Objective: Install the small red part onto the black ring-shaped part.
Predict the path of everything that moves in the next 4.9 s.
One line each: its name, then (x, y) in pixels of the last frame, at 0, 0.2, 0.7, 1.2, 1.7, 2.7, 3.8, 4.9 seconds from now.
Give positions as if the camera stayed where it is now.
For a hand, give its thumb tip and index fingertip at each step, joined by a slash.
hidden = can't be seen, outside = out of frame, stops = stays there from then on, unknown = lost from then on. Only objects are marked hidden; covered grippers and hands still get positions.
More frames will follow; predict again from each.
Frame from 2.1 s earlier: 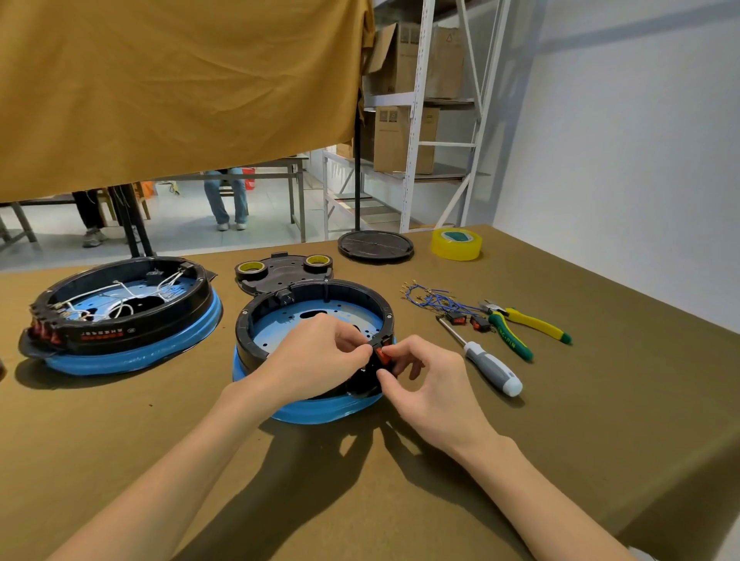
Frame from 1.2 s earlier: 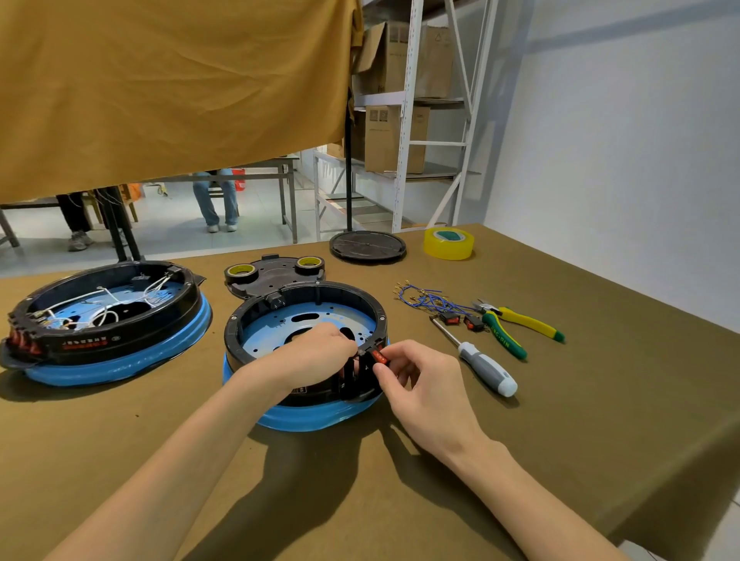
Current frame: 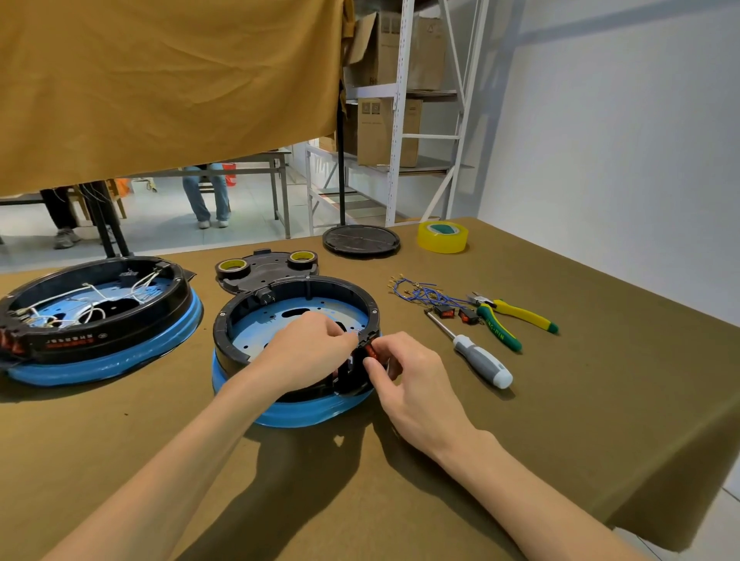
gray and white screwdriver: (473, 353) (473, 353) (473, 353) (473, 353) (473, 353) (473, 353) (448, 321) (443, 321)
left hand: (355, 327)/(345, 357) (370, 329)/(347, 359) (369, 327)/(368, 332) (368, 328)/(355, 356) (368, 326)/(363, 350) (368, 328)/(363, 350) (357, 353)/(358, 341) (357, 360)/(346, 368)
right hand: (366, 358)/(363, 349) (368, 360)/(365, 354) (365, 361)/(365, 354) (362, 361)/(365, 351) (361, 353)/(359, 345) (369, 356)/(371, 359) (437, 288)/(441, 323) (427, 288)/(427, 324)

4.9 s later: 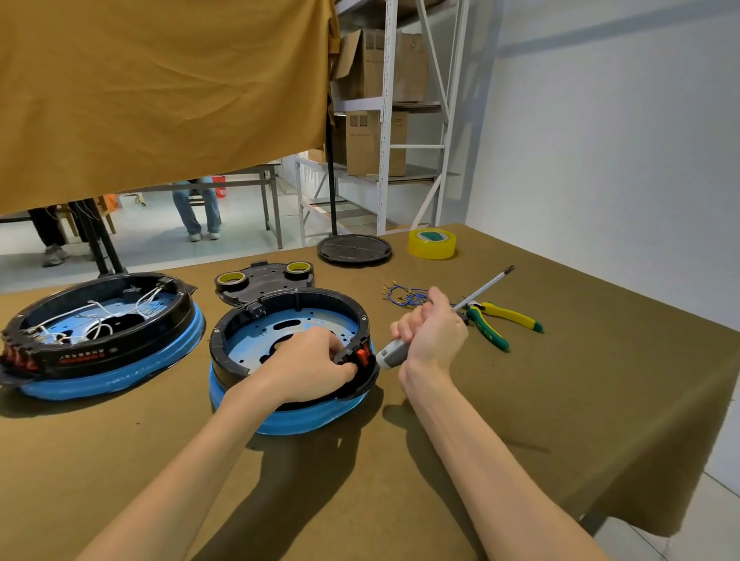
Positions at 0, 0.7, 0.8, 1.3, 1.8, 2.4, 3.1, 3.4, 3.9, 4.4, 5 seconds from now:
gray and white screwdriver: (435, 324) (414, 326) (414, 315) (434, 360) (434, 360) (434, 360) (434, 360) (434, 360) (434, 360) (436, 339) (450, 338)
left hand: (356, 363)/(346, 372) (356, 365)/(341, 373) (361, 369)/(339, 373) (353, 370)/(342, 376) (352, 370)/(344, 377) (351, 373)/(338, 382) (353, 374)/(340, 376) (353, 374)/(341, 376) (362, 349)/(355, 361) (362, 344)/(354, 359) (361, 340)/(357, 352)
right hand: (418, 293)/(420, 327) (403, 296)/(403, 319) (411, 308)/(417, 318) (347, 357)/(359, 359) (352, 363)/(352, 361) (353, 367)/(359, 367) (356, 371)/(361, 372) (350, 364)/(357, 369) (351, 377)/(375, 362) (428, 326)/(430, 341) (439, 313)/(440, 325)

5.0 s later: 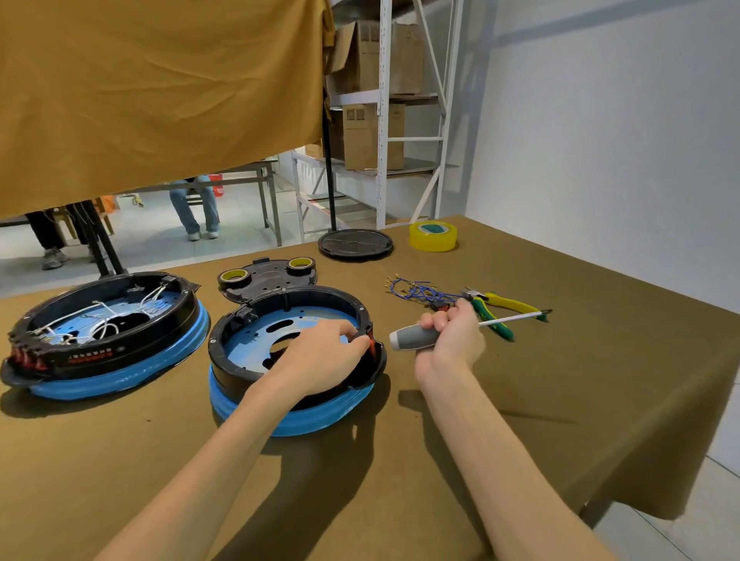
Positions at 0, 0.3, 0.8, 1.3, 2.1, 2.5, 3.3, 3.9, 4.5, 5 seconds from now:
gray and white screwdriver: (456, 329) (437, 331) (446, 323) (437, 306) (440, 311) (443, 322) (450, 350) stops
small red and black switch: (462, 309) (462, 309) (462, 309) (462, 309) (462, 309) (462, 309) (423, 309) (392, 310) (377, 328) (370, 334)
left hand: (366, 333)/(363, 345) (365, 332)/(359, 335) (338, 324)/(346, 342) (337, 326)/(343, 344) (367, 325)/(351, 307) (367, 331)/(351, 314) (373, 331)/(354, 316) (340, 379)/(332, 353) (355, 362)/(350, 349) (355, 339)/(365, 331)
right hand: (444, 304)/(445, 316) (431, 303)/(425, 317) (440, 292)/(434, 313) (426, 275)/(419, 290) (434, 317)/(442, 311) (378, 313)/(376, 315) (462, 316)/(464, 303) (387, 312)/(377, 298) (371, 338)/(372, 322) (368, 345)/(364, 328)

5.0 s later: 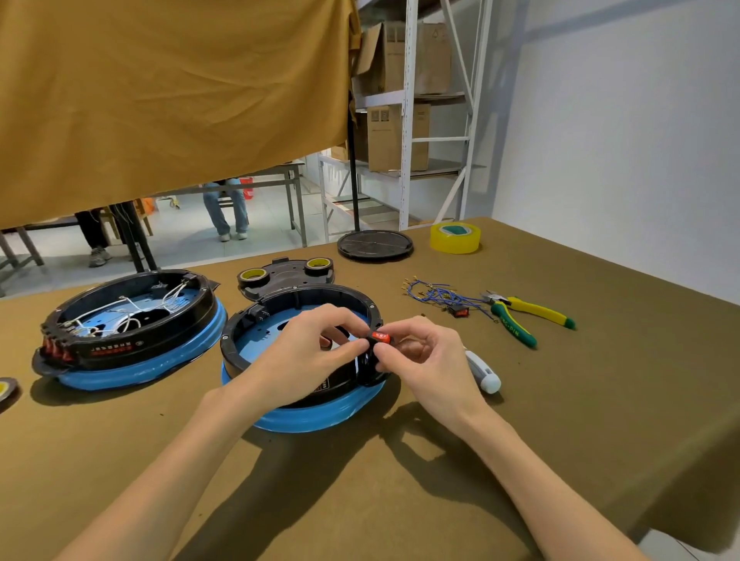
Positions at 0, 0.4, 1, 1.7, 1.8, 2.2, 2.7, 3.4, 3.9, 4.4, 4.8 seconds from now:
small red and black switch: (379, 337) (380, 343) (419, 330) (379, 350) (379, 350) (372, 352) stops
left hand: (364, 342)/(374, 334) (363, 345)/(375, 336) (365, 363)/(367, 324) (365, 364)/(369, 320) (365, 363)/(368, 319) (364, 363)/(368, 319) (363, 362)/(370, 321) (359, 350)/(372, 325) (363, 346)/(367, 324) (363, 344)/(369, 327) (370, 340)/(350, 340)
right hand: (377, 348)/(373, 330) (375, 353)/(373, 334) (411, 330)/(414, 324) (372, 355)/(372, 343) (373, 356)/(372, 344) (366, 358)/(364, 350) (367, 357)/(369, 350) (371, 360)/(369, 339) (366, 363)/(361, 349) (364, 365)/(357, 346) (367, 361)/(365, 337)

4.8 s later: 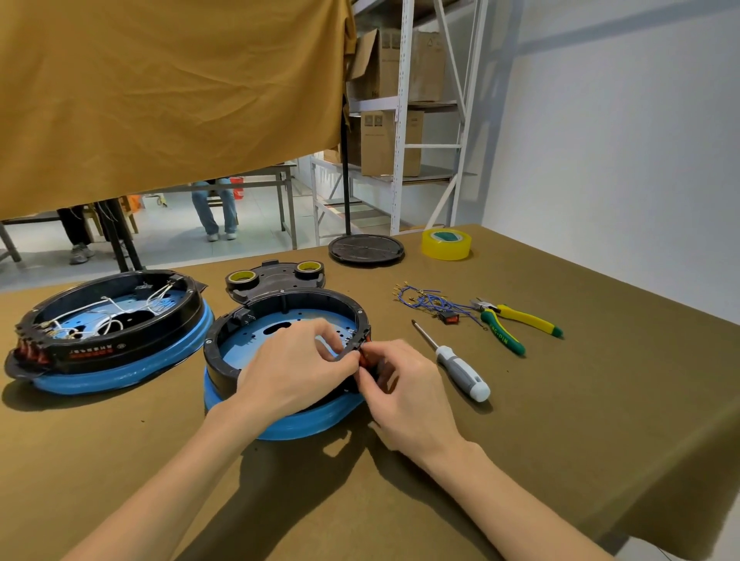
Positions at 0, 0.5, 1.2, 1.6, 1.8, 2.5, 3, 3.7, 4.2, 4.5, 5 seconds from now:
gray and white screwdriver: (454, 364) (443, 347) (427, 339) (438, 327) (422, 329) (415, 334) (425, 327) (440, 334) (461, 329) stops
left hand: (361, 347)/(340, 346) (360, 339)/(345, 363) (358, 336)/(338, 369) (358, 336)/(335, 371) (360, 338)/(333, 372) (359, 337)/(336, 369) (360, 336)/(337, 363) (361, 340)/(336, 340) (364, 343)/(336, 339) (370, 347)/(326, 352) (357, 325)/(331, 332)
right hand: (357, 367)/(355, 344) (434, 338)/(446, 342) (411, 304)/(402, 322) (430, 290)/(437, 325) (417, 289)/(418, 325) (412, 294)/(409, 329) (422, 294)/(417, 324) (443, 339)/(445, 324) (367, 339)/(367, 337) (369, 351)/(364, 349) (433, 309)/(422, 313)

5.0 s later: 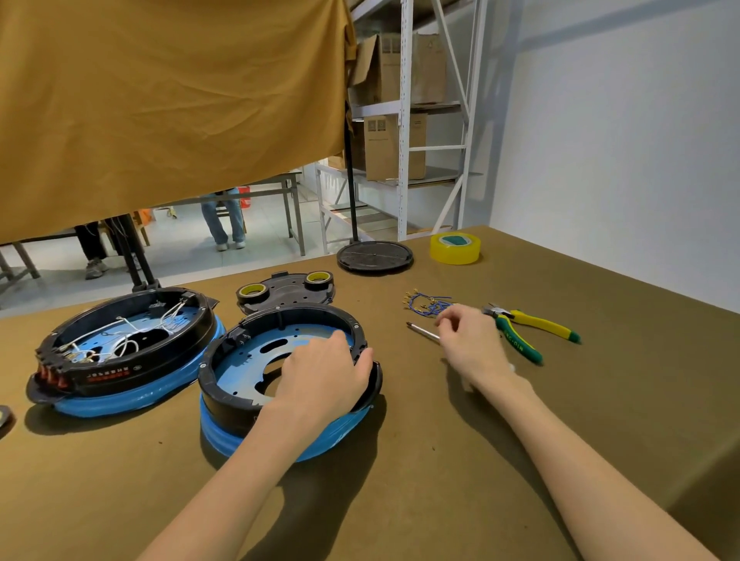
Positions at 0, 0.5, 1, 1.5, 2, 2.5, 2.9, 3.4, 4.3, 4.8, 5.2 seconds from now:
small red and black switch: (464, 321) (466, 316) (468, 312) (386, 332) (374, 348) (371, 358) (359, 357) (360, 357) (365, 354) stops
left hand: (369, 339)/(343, 346) (364, 337)/(348, 333) (375, 342)/(349, 339) (357, 382)/(341, 351) (365, 376)/(351, 358) (361, 368)/(359, 353) (364, 367)/(361, 354) (359, 364)/(357, 355) (361, 370)/(352, 333) (358, 364)/(347, 335) (359, 363)/(348, 334)
right hand: (445, 319)/(435, 323) (462, 315)/(479, 325) (465, 317)/(470, 308) (385, 331)/(382, 322) (370, 359)/(368, 335) (369, 368)/(365, 349) (365, 365)/(370, 331) (364, 366)/(363, 350) (365, 367)/(368, 347) (373, 364)/(367, 347) (364, 367)/(366, 337)

